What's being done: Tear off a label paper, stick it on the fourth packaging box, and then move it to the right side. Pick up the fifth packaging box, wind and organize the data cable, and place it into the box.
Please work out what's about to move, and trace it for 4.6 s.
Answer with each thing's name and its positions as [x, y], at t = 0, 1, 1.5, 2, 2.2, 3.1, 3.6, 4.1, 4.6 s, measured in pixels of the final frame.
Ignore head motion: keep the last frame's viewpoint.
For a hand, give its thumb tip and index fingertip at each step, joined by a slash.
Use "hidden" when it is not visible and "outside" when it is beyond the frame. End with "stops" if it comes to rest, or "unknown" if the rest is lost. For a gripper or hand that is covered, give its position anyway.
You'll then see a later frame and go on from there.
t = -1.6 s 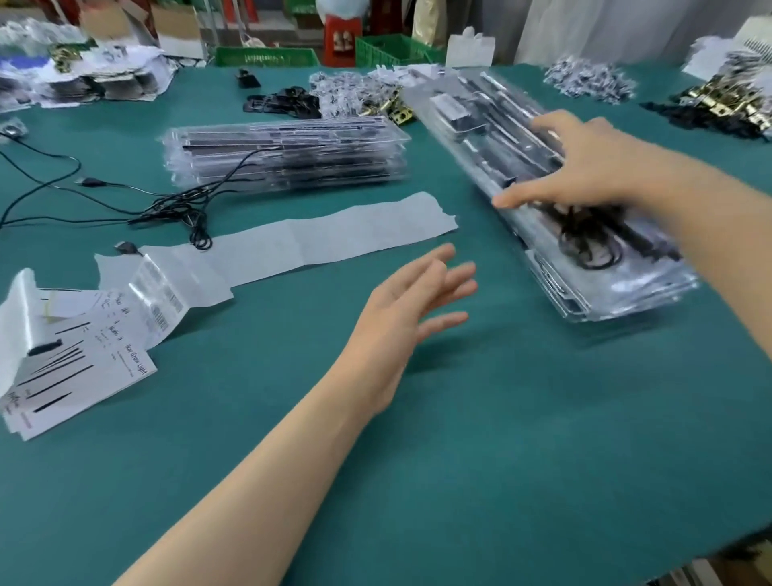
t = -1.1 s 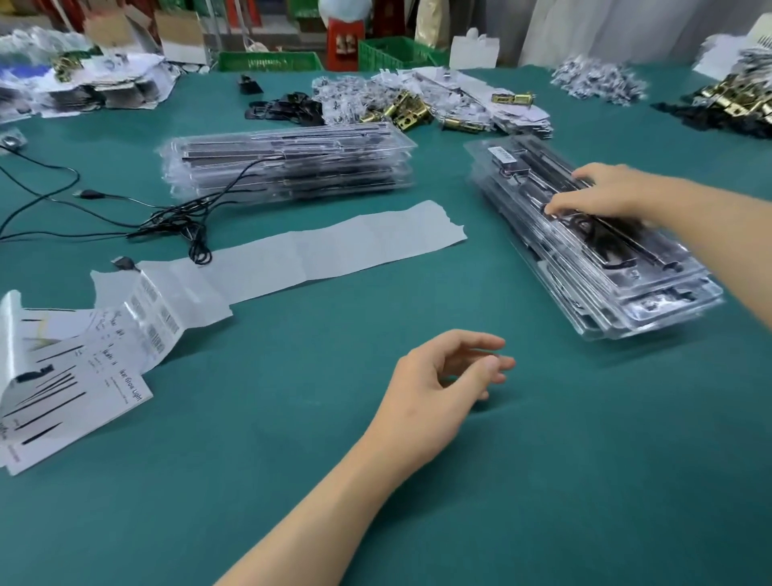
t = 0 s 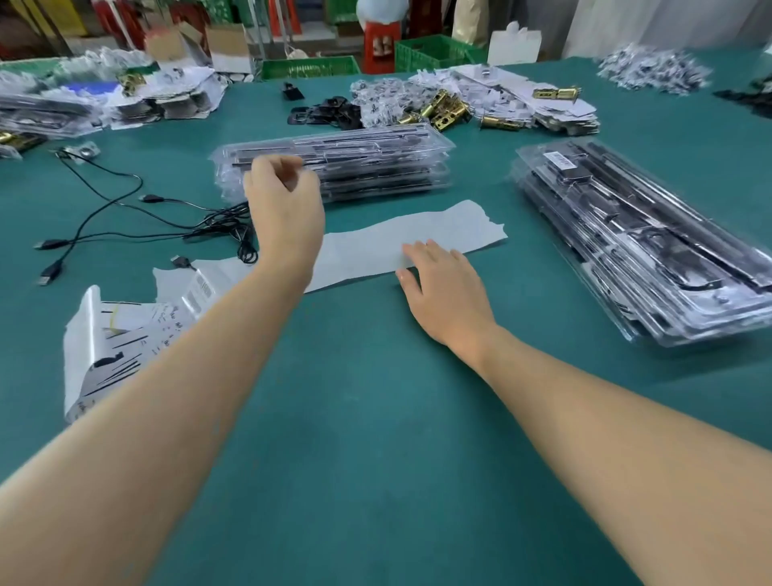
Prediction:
clear plastic package with black rods: [335, 146] [338, 123] hidden hidden hidden [412, 307] [413, 323] [419, 330] [422, 348]
coiled black USB cable: hidden hidden hidden hidden hidden [306, 379] [184, 383] [166, 380] [206, 400]
left hand: [306, 178]/[302, 165] [309, 123]/[307, 116] unknown

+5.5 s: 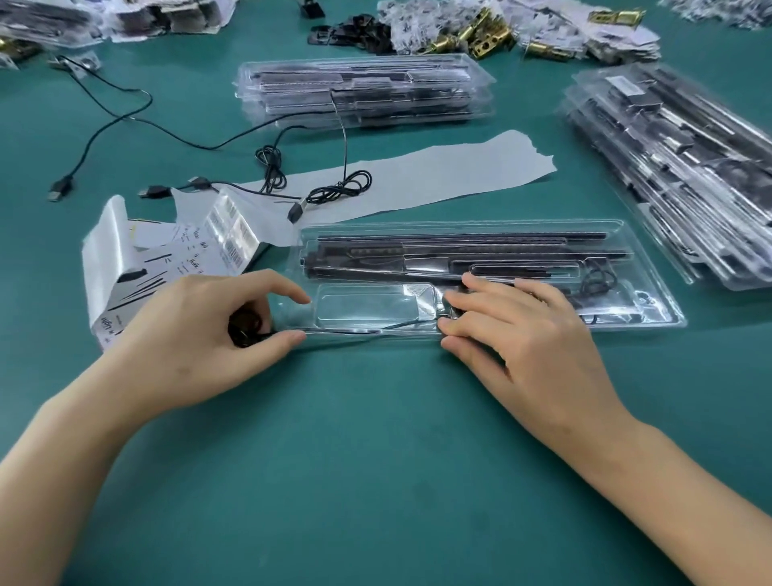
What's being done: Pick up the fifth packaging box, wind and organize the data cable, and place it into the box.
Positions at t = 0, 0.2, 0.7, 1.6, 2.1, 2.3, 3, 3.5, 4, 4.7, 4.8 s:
clear plastic package with black rods: [480, 268] [479, 268] [485, 274] [485, 274] [485, 274] [485, 274] [470, 273] [467, 280] [466, 278] [484, 274] [484, 274]
coiled black USB cable: [246, 325] [248, 327] [257, 332] [296, 307] [303, 336] [289, 377] [289, 460] [289, 460] [289, 460] [289, 460] [295, 460]
left hand: [297, 336]/[304, 310] [298, 334]/[303, 325] [301, 337]/[306, 333] [333, 319]/[314, 325] [320, 305]/[336, 313] [327, 323]/[323, 348] [344, 332]/[363, 321] [340, 324]/[362, 320] [345, 325]/[364, 323] [374, 447]/[340, 401] [353, 424]/[330, 410]
right hand: [452, 336]/[449, 334] [449, 327]/[455, 336] [420, 237]/[431, 213] [388, 278]/[384, 272] [350, 325]/[343, 318] [372, 306]/[354, 300] [469, 300]/[468, 236] [462, 304]/[452, 226] [464, 304]/[454, 228] [370, 283]/[378, 295] [372, 286]/[378, 295]

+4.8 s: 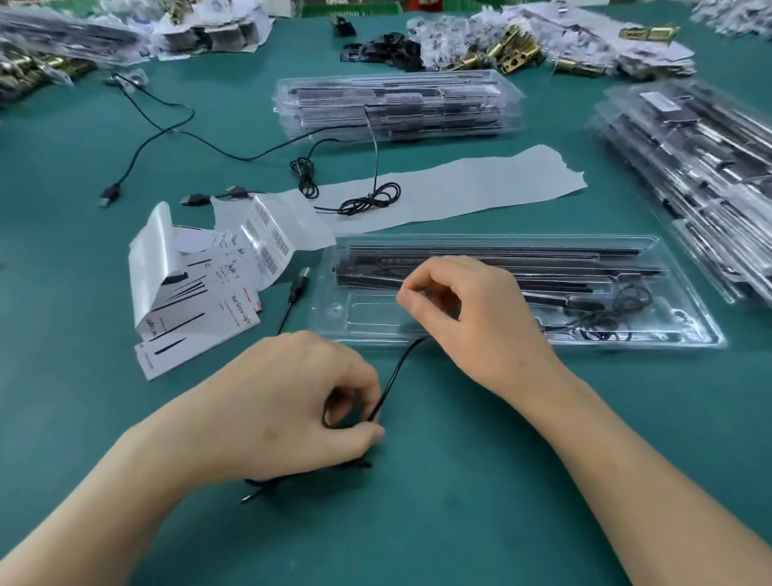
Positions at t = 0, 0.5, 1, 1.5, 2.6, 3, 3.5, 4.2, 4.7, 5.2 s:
coiled black USB cable: [328, 465] [350, 380] [346, 319] [370, 299] [394, 301] [403, 292] [380, 307] [384, 304] stops
left hand: [385, 432]/[362, 417] [359, 292]/[381, 317] [353, 317]/[371, 318] [393, 314]/[366, 273] [377, 371]/[366, 357] [296, 306]/[315, 310] [397, 334]/[343, 326] [329, 315]/[333, 310] [325, 313]/[334, 312] [341, 321]/[330, 306]
right hand: [403, 295]/[409, 305] [388, 314]/[391, 315] [401, 300]/[407, 307] [379, 348]/[385, 327] [391, 309]/[390, 315] [394, 296]/[389, 313] [389, 316]/[379, 331] [392, 329]/[377, 336] [398, 319]/[383, 342] [404, 304]/[401, 345]

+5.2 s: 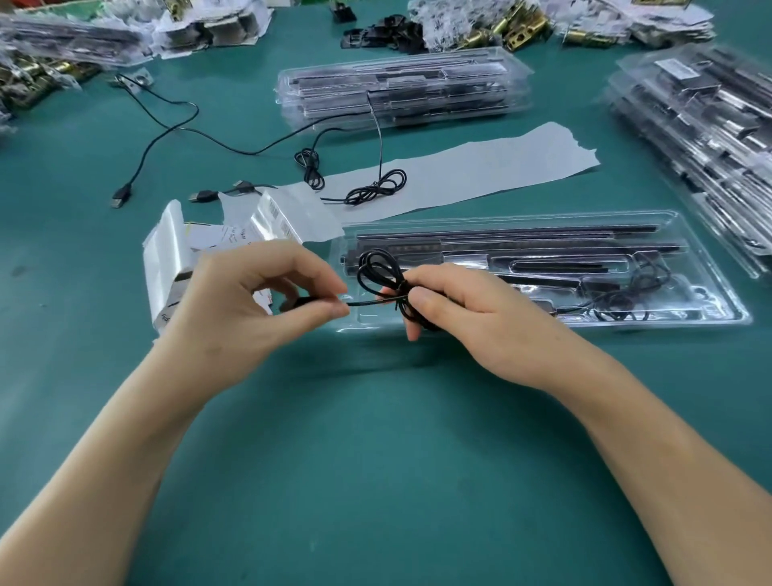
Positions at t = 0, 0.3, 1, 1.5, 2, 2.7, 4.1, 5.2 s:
clear plastic package with black rods: [531, 269] [531, 269] [531, 269] [531, 269] [531, 269] [531, 269] [531, 269] [496, 279]
coiled black USB cable: [393, 286] [393, 279] [396, 296] [395, 296] [379, 306] [376, 357] [400, 375] [382, 371]
left hand: [350, 309]/[338, 294] [338, 285]/[339, 288] [360, 285]/[365, 281] [373, 285]/[376, 276] [387, 317]/[379, 303] [363, 374]/[365, 360] [379, 323]/[379, 312] [381, 307]/[368, 312]
right hand: [412, 290]/[411, 331] [407, 295]/[395, 309] [404, 321]/[391, 315] [394, 327]/[392, 316] [389, 330]/[392, 320] [394, 328]/[363, 356] [394, 350]/[383, 370] [387, 338]/[382, 363]

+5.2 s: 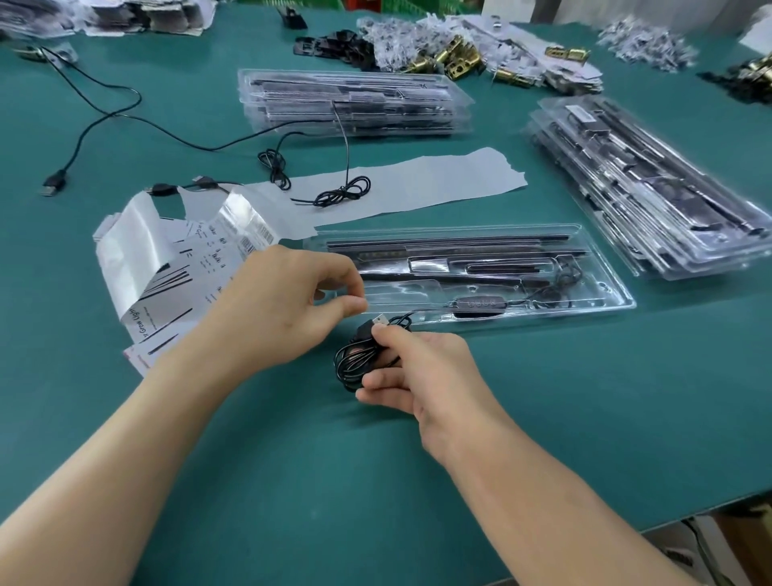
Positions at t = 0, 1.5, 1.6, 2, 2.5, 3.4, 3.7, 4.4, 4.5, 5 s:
clear plastic package with black rods: [461, 273] [461, 268] [463, 269] [476, 266] stops
coiled black USB cable: [364, 356] [374, 321] [383, 317] [383, 321] [384, 313] [378, 314] [391, 306] [385, 310] [390, 308] [392, 307]
left hand: [364, 298]/[354, 302] [370, 305]/[355, 310] [381, 326]/[358, 312] [365, 327]/[354, 312] [366, 324]/[355, 313] [381, 332]/[355, 316] [372, 321]/[353, 314] [343, 322]/[355, 321] [350, 319]/[356, 320] [365, 323]/[362, 332]
right hand: [369, 326]/[363, 350] [413, 328]/[409, 314] [410, 334]/[411, 316] [413, 330]/[416, 316] [407, 322]/[402, 296] [401, 304]/[377, 293] [396, 324]/[382, 289] [413, 323]/[408, 304] [421, 323]/[418, 308] [436, 329]/[426, 322]

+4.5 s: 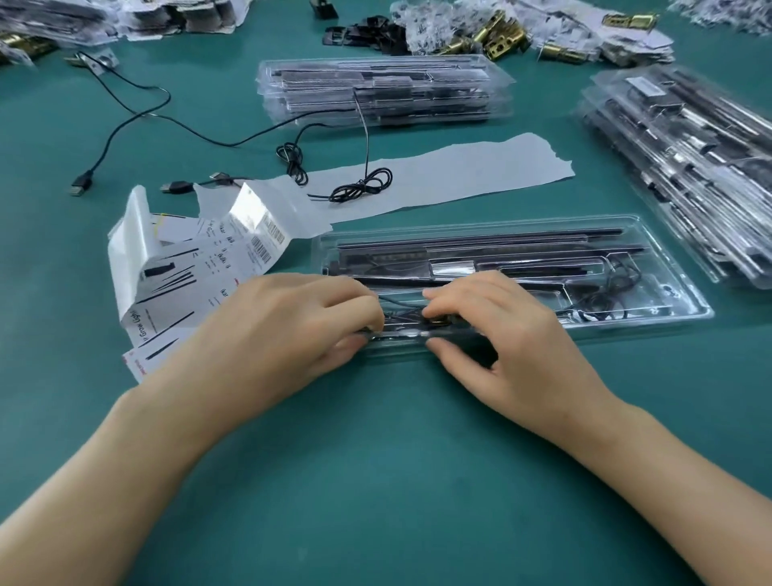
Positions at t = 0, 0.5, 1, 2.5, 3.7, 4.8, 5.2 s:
coiled black USB cable: [402, 318] [403, 317] [392, 317] [370, 314] [369, 318] [386, 316] [402, 315]
small white printed label paper: [147, 358] [147, 358] [268, 394] [289, 420] hidden [277, 423] [277, 423]
left hand: [357, 329]/[364, 330] [370, 336]/[370, 344] [328, 353]/[324, 308] [328, 379]/[325, 332] [345, 363]/[348, 336] [362, 332]/[361, 339] [365, 339]/[364, 338]
right hand: [440, 335]/[436, 318] [456, 343]/[446, 334] [451, 350]/[446, 336] [392, 313]/[409, 319] [388, 318]/[394, 311] [411, 341]/[407, 335] [254, 461]/[323, 434]

